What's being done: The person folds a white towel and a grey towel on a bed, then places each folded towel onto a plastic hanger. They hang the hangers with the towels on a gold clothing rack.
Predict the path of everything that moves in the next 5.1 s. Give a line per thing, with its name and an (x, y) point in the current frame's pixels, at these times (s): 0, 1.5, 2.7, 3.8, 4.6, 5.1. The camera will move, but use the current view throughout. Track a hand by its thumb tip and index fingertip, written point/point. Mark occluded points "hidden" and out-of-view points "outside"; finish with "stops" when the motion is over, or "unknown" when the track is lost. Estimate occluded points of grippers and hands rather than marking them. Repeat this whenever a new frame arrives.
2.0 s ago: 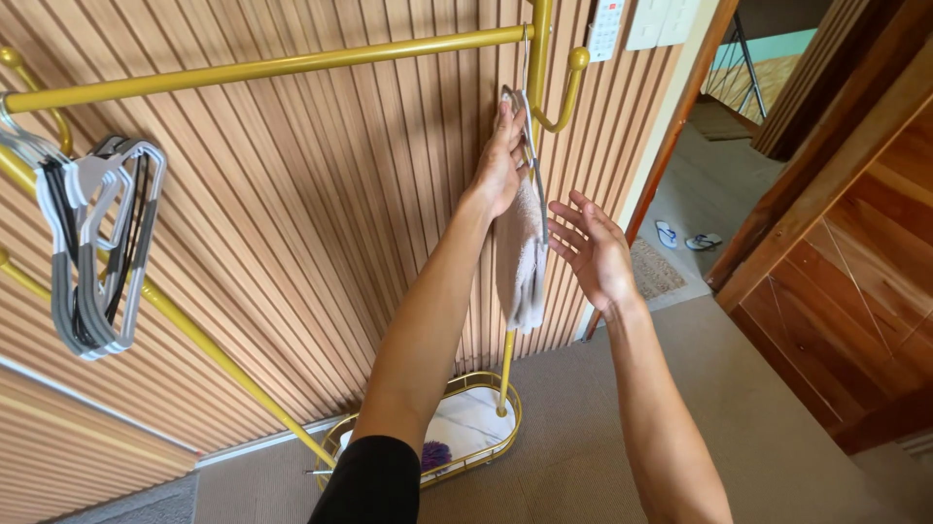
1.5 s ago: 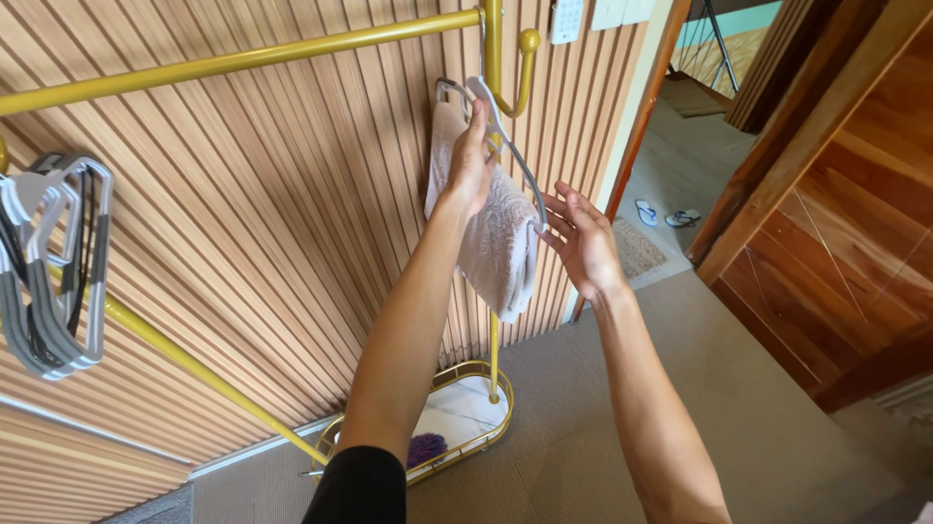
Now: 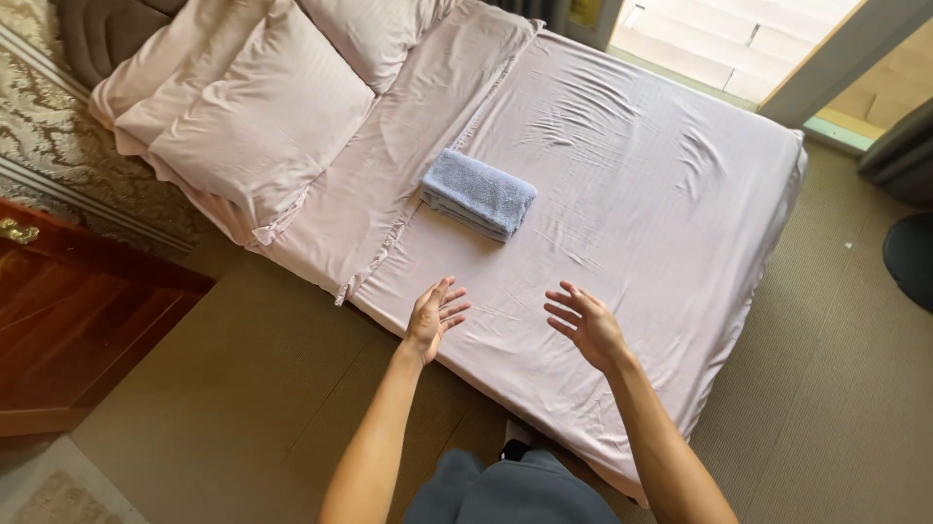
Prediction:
light blue-grey towel: (478, 194) (476, 202) (589, 376) stops
left hand: (443, 281)/(452, 281) (444, 196)/(437, 190) (502, 358)/(479, 329) outside outside outside
right hand: (576, 290)/(562, 284) (507, 222)/(515, 223) (618, 431)/(647, 437) outside outside outside

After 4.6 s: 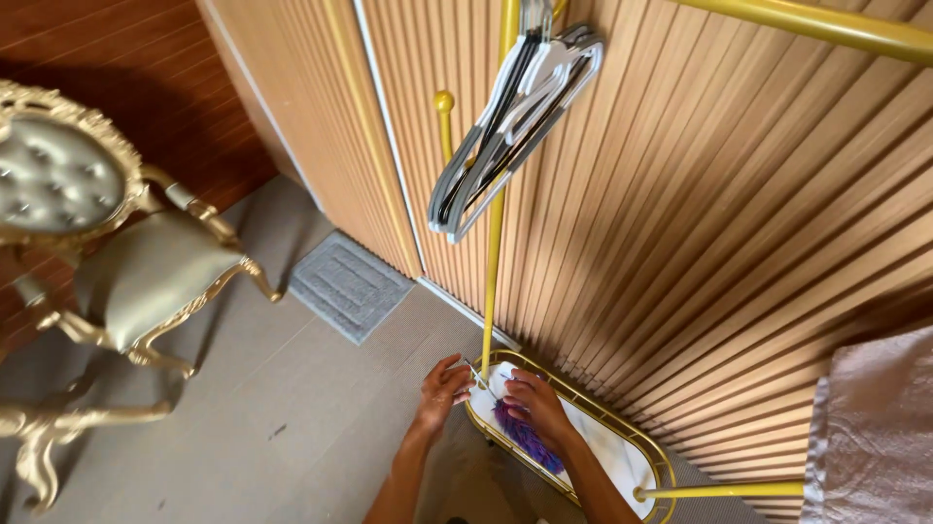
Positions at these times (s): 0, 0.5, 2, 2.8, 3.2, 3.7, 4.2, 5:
white and grey plastic hanger: hidden hidden (534, 147) (539, 412) (576, 492) outside outside outside
left hand: (462, 372)/(459, 356) (414, 335)/(422, 327) (399, 332)/(417, 324) (471, 383)/(491, 373) (561, 461)/(587, 445) outside outside outside
right hand: (514, 388)/(510, 375) (474, 337)/(480, 326) (534, 149)/(524, 142) (531, 456)/(531, 442) outside/(558, 518) outside outside outside

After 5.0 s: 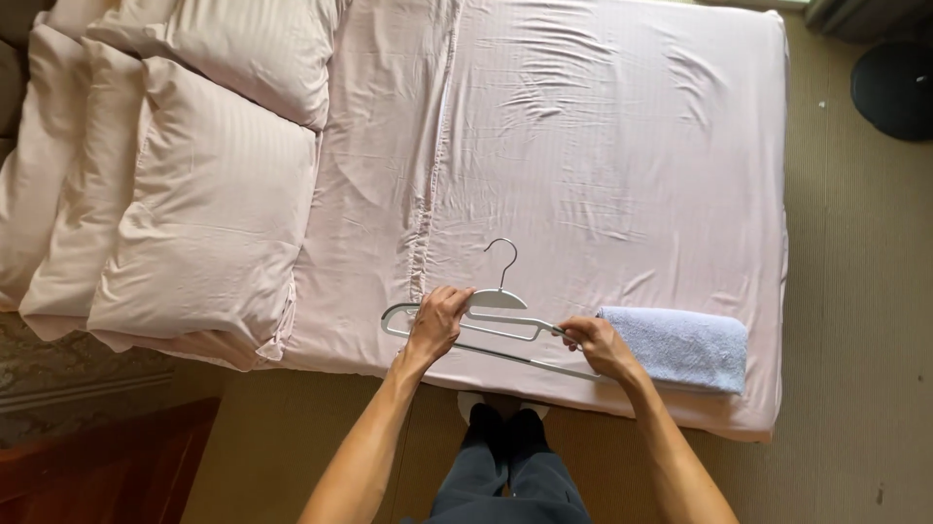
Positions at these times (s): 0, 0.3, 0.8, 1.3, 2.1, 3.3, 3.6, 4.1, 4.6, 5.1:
light blue-grey towel: (675, 348) (675, 348) (675, 348) (675, 348) (675, 348) (666, 346) (692, 337) (679, 312) (663, 309) (673, 302)
white and grey plastic hanger: (497, 327) (498, 304) (487, 253) (480, 279) stops
left hand: (466, 305)/(473, 290) (467, 283)/(472, 269) (459, 236)/(459, 226) (459, 270)/(461, 264) (539, 340)/(546, 314) (611, 360)/(629, 346) (629, 314)/(645, 306) (635, 268)/(627, 241) (622, 336)/(595, 322) (610, 339)/(610, 327)
right hand: (564, 332)/(556, 333) (558, 309)/(555, 303) (539, 248)/(539, 244) (517, 277)/(518, 276) (632, 376)/(639, 361) (743, 387)/(715, 362) (757, 342)/(748, 323) (747, 288)/(759, 272) (639, 321)/(652, 295) (611, 292)/(621, 270)

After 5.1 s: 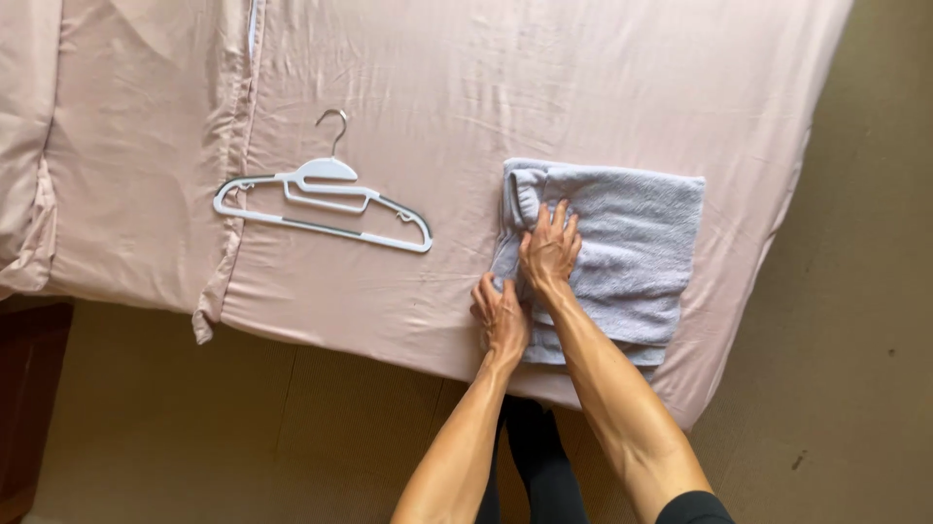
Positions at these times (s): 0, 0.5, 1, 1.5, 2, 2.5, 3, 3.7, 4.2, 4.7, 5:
light blue-grey towel: (605, 262) (601, 276) (689, 314) (640, 289) (641, 285) (636, 280) (665, 275) (679, 285) (621, 277) (628, 270) (642, 274)
left hand: (509, 304)/(511, 287) (556, 325)/(538, 307) (816, 437)/(801, 409) (587, 354)/(567, 328) (505, 329)/(468, 316) (500, 328)/(478, 328) (505, 294)/(499, 292) (491, 307)/(487, 303) (473, 342)/(468, 341) (501, 333)/(493, 333) (482, 328)/(472, 332)
right hand: (526, 234)/(547, 202) (587, 239)/(585, 224) (844, 289)/(854, 266) (740, 330)/(748, 324) (794, 320)/(802, 316) (710, 355)/(765, 344) (796, 324)/(809, 330) (866, 352)/(860, 344) (721, 378)/(718, 373) (720, 343)/(712, 345) (751, 355)/(746, 346)

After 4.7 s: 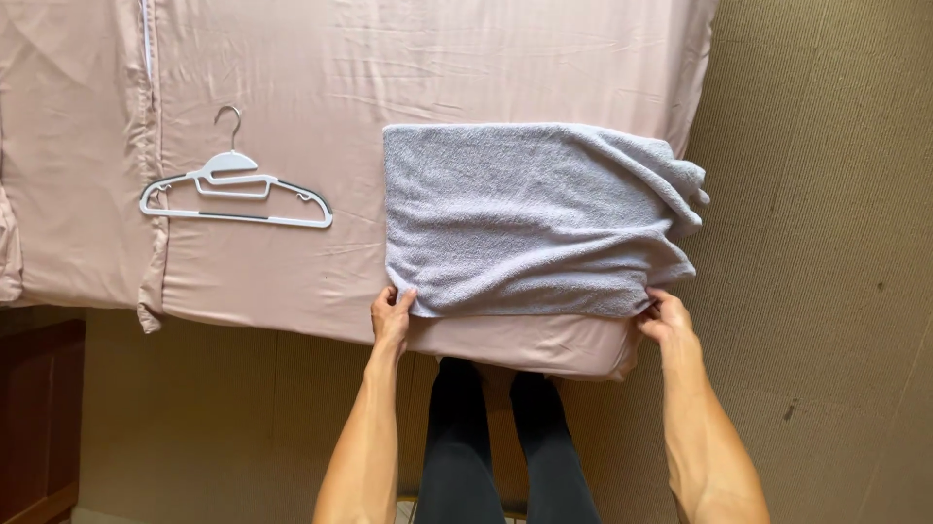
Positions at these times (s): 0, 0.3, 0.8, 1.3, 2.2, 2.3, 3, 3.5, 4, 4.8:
light blue-grey towel: (535, 221) (536, 220) (502, 274) (503, 275) (507, 255) (506, 256) (509, 251) (506, 247) (509, 247) (520, 263)
left hand: (415, 290)/(410, 292) (383, 283)/(374, 288) (357, 343)/(348, 342) (372, 212)/(355, 208) (614, 362)/(606, 322) (637, 344)/(633, 312) (652, 337)/(661, 321) (628, 333)/(654, 318) (645, 331)/(660, 312) (678, 353)/(674, 326)
right hand: (650, 287)/(644, 289) (673, 293)/(671, 285) (630, 359)/(649, 368) (663, 229)/(665, 231) (649, 317)/(648, 311) (663, 321)/(650, 311) (642, 327)/(639, 328) (646, 326)/(643, 323) (649, 313)/(644, 318) (659, 340)/(684, 337)

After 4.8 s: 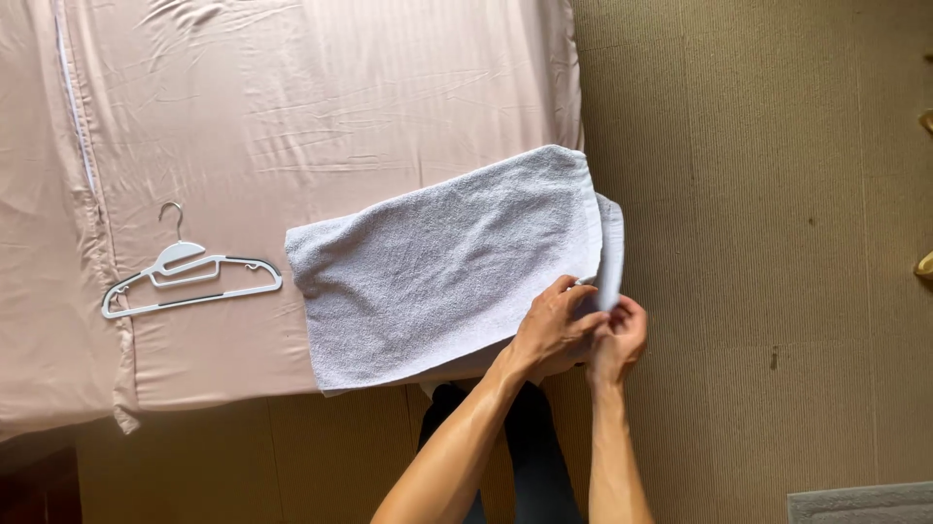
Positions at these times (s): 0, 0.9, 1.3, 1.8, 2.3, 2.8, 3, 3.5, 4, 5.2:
light blue-grey towel: (449, 271) (416, 267) (374, 290) (378, 291) (343, 309) (119, 218) (119, 171) (147, 187) (110, 247) outside
left hand: (602, 314)/(594, 290) (249, 237)/(248, 232) (163, 282)/(162, 270) (203, 312)/(196, 296) (93, 306)/(95, 296) outside outside outside outside outside
right hand: (600, 311)/(623, 303) (579, 323)/(580, 301) (527, 350)/(526, 330) (515, 339)/(513, 328) (608, 263)/(601, 250) outside outside outside (385, 66)/(399, 59) (264, 320)/(254, 276)

